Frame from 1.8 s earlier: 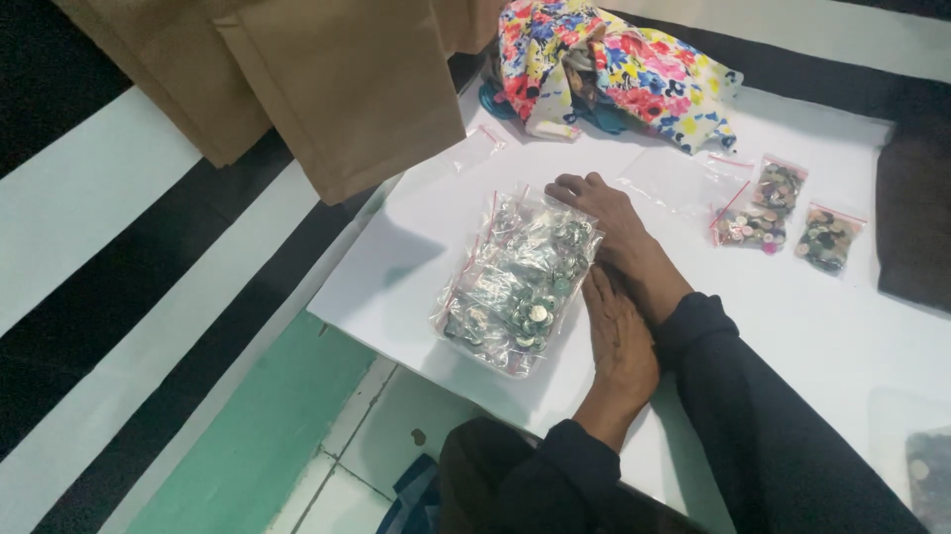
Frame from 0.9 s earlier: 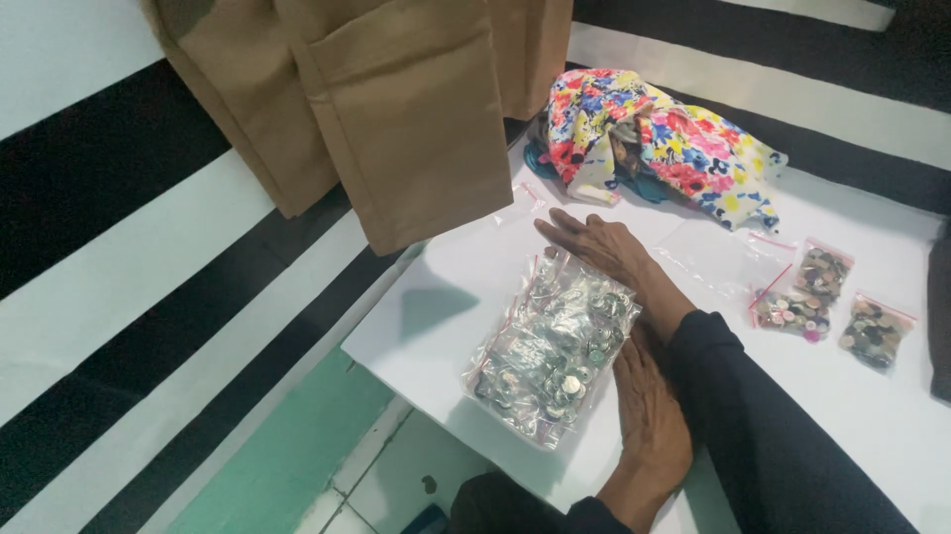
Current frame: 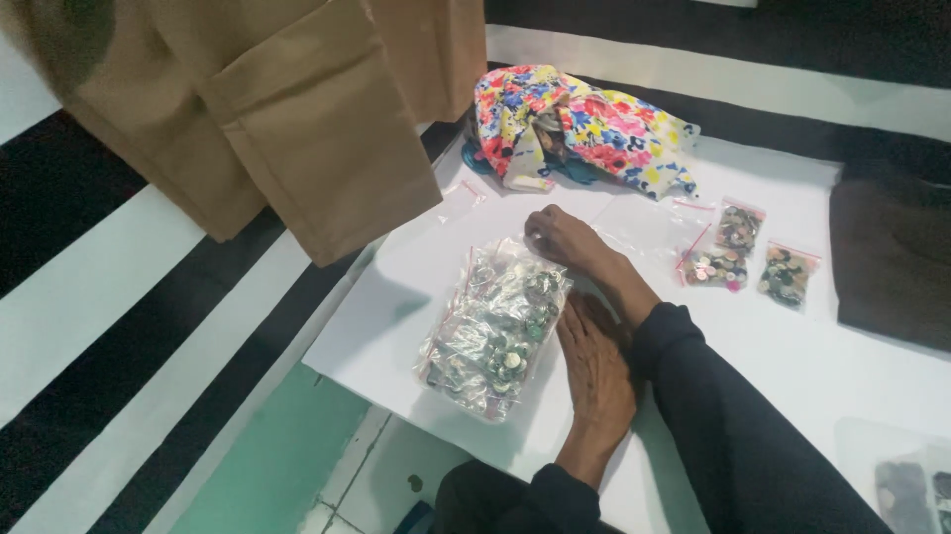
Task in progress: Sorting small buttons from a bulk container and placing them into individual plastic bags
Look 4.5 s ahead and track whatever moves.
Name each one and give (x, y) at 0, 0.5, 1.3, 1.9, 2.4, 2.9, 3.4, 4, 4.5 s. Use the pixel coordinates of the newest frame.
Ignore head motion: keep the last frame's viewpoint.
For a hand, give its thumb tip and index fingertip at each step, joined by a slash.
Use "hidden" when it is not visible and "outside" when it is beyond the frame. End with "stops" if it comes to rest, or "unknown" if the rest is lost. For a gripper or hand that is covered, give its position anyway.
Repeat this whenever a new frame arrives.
small clear zip bag: hidden hidden (682, 289) (681, 349) (677, 349) (682, 345) (686, 335) (689, 338) (684, 347)
left hand: (617, 364)/(587, 318) (624, 367)/(593, 319) (638, 331)/(605, 305) (663, 323)/(661, 320) (682, 331)/(673, 324) (687, 344)/(690, 327) (688, 347)/(690, 321) (674, 333)/(683, 324) (664, 328)/(667, 325)
right hand: (530, 243)/(524, 230) (551, 248)/(543, 230) (685, 276)/(681, 264) (694, 330)/(695, 317) (687, 332)/(689, 328) (689, 329)/(684, 321) (695, 333)/(702, 306) (699, 333)/(709, 298) (704, 336)/(709, 330)

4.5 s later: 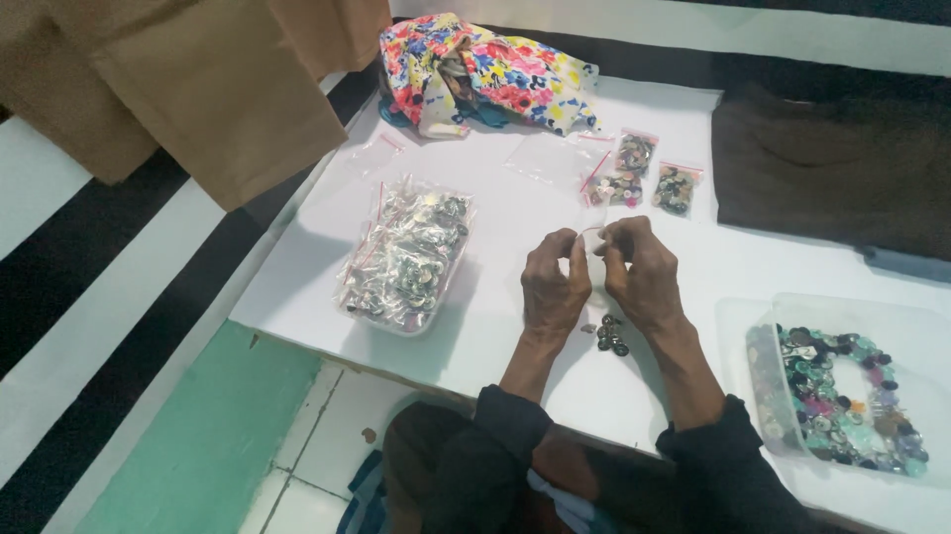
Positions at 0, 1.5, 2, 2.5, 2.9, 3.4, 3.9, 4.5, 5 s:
small clear zip bag: (593, 255) (613, 288) (568, 335) (566, 347) (571, 345) (581, 348) (580, 345) (577, 333) (588, 335)
bunch of gray metallic buttons: (609, 335) (609, 335) (609, 335) (603, 340) (606, 338) (599, 352) (604, 351) (620, 331) (618, 337)
left hand: (575, 241)/(577, 238) (595, 278)/(601, 274) (557, 308)/(562, 311) (556, 340)/(560, 328) (561, 343)/(565, 333) (575, 346)/(584, 327) (573, 342)/(581, 324) stops
right hand: (609, 243)/(611, 235) (630, 290)/(624, 280) (636, 353)/(628, 322) (610, 364)/(603, 347) (623, 375)/(614, 354) (601, 336)/(591, 328) (613, 327)/(604, 309) (626, 333)/(633, 302) (638, 329)/(636, 322)

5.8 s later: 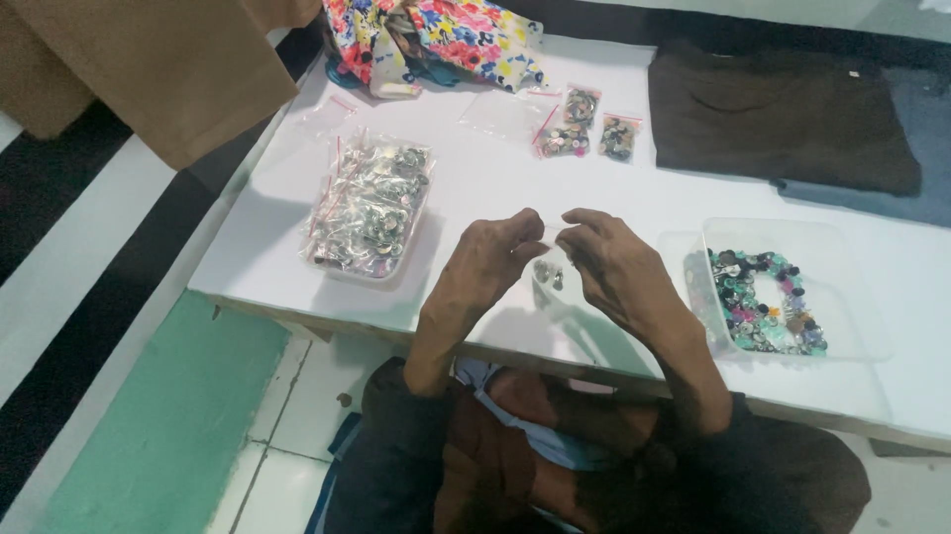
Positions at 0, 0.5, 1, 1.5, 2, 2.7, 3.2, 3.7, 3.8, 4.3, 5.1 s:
bunch of gray metallic buttons: (542, 274) (522, 274) (524, 277) (531, 277) (539, 284) (546, 284) (535, 283) (531, 279) (530, 280) (527, 279) (530, 262)
left hand: (540, 250)/(540, 238) (520, 255)/(526, 241) (524, 258)/(532, 241) (530, 263)/(539, 244) (532, 267)/(542, 243) (542, 269)/(550, 249) (534, 264)/(542, 246) (529, 262)/(537, 246) stops
right hand: (571, 253)/(560, 245) (582, 272)/(567, 249) (587, 254)/(579, 243) (582, 242)/(577, 232) (574, 245)/(565, 234) (568, 250)/(563, 226) (576, 254)/(573, 242) (562, 275)/(554, 259) (552, 281)/(551, 266) (561, 267)/(560, 254) (566, 234)/(562, 225)

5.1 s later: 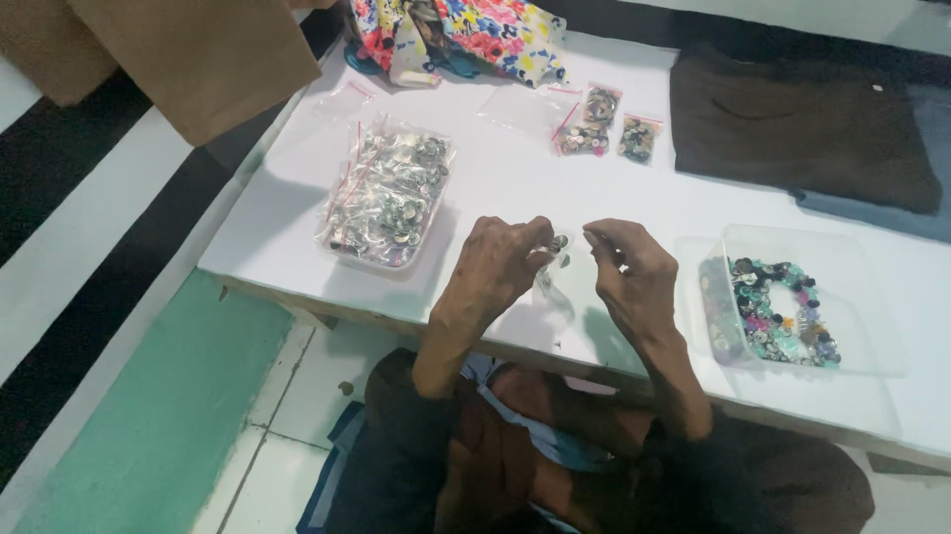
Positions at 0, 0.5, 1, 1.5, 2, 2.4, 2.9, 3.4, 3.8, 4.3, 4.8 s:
small clear zip bag: (553, 263) (544, 260) (544, 265) (561, 257) (560, 258) (561, 263) (539, 228) (412, 160) (402, 158) stops
bunch of gray metallic buttons: (551, 263) (542, 264) (544, 266) (561, 262) (557, 272) (557, 273) (542, 241) (423, 165) hidden hidden hidden
left hand: (545, 259)/(550, 246) (536, 258)/(541, 245) (540, 256)/(535, 249) (565, 248)/(556, 244) (564, 244)/(557, 234) (558, 244)/(556, 241) (513, 206)/(509, 206) (379, 138)/(368, 134) (373, 142)/(364, 124) (353, 130)/(355, 115) (333, 112)/(335, 93)
right hand: (591, 236)/(588, 227) (579, 241)/(585, 223) (553, 264)/(549, 248) (574, 252)/(559, 227) (578, 243)/(567, 223) (573, 241)/(564, 236) (544, 239)/(543, 222) (425, 159)/(432, 134) (414, 158)/(418, 137) (413, 154)/(416, 129) (448, 151)/(452, 128)

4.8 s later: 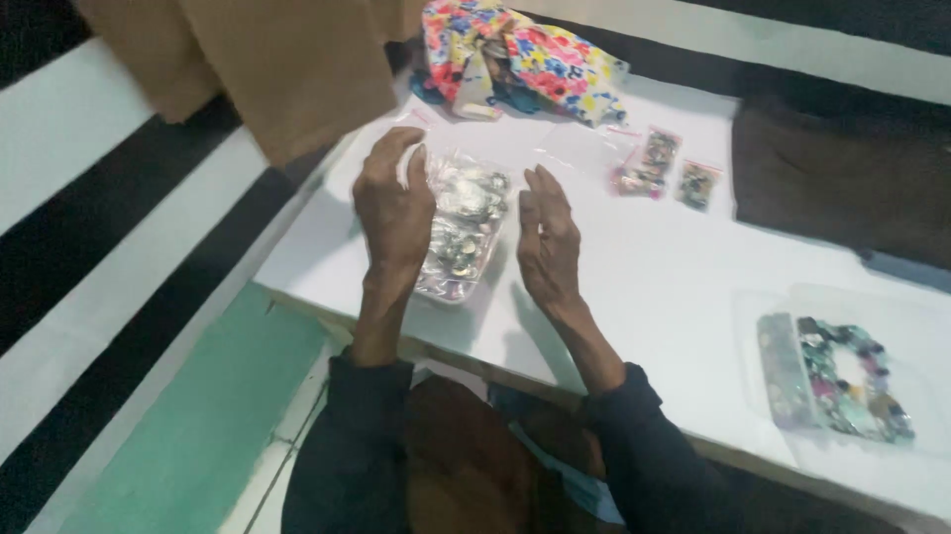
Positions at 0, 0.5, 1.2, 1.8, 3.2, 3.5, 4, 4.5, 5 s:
left hand: (418, 150)/(422, 133) (778, 331)/(783, 302) (823, 352)/(804, 350) (824, 344)/(799, 353) (818, 342)/(815, 344) (808, 346)/(812, 343) (828, 365)/(831, 367) (823, 370)/(811, 366) (852, 353)/(872, 332)
right hand: (524, 194)/(525, 170) (832, 301)/(829, 293) (827, 356)/(811, 331) (818, 356)/(807, 330) (811, 365)/(791, 346) (813, 345)/(800, 338) (833, 375)/(824, 363) (849, 371)/(842, 370) (888, 359)/(882, 339)

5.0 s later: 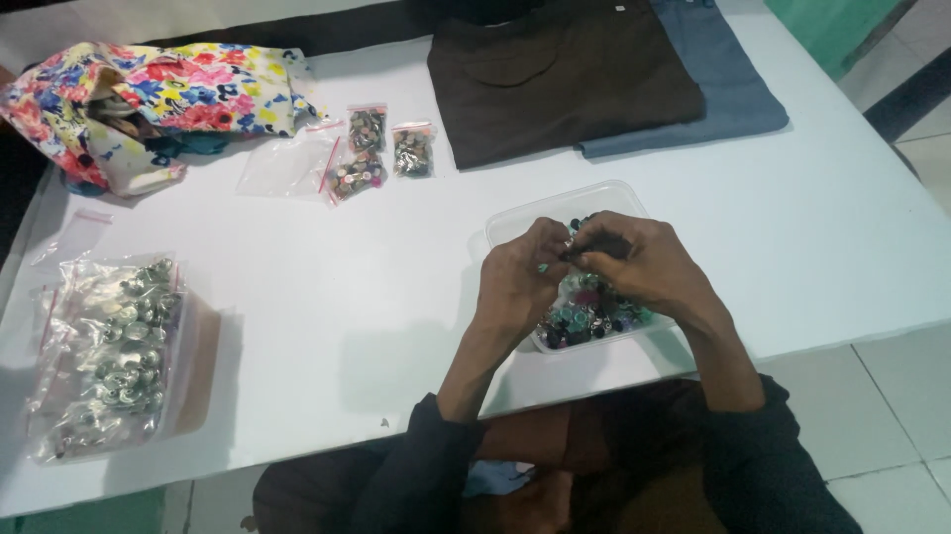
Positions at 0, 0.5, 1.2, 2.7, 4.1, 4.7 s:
bunch of black buttons: (571, 255) (574, 254) (573, 250) (569, 256) (389, 304) (386, 301)
left hand: (564, 267)/(565, 242) (561, 257)/(573, 243) (572, 262)/(577, 242) (573, 265)/(572, 244) (390, 317)/(387, 306) (384, 314)/(383, 293)
right hand: (581, 263)/(571, 246) (590, 260)/(563, 219) (593, 247)/(567, 211) (579, 265)/(568, 245) (398, 304)/(392, 294) (394, 308)/(386, 287)

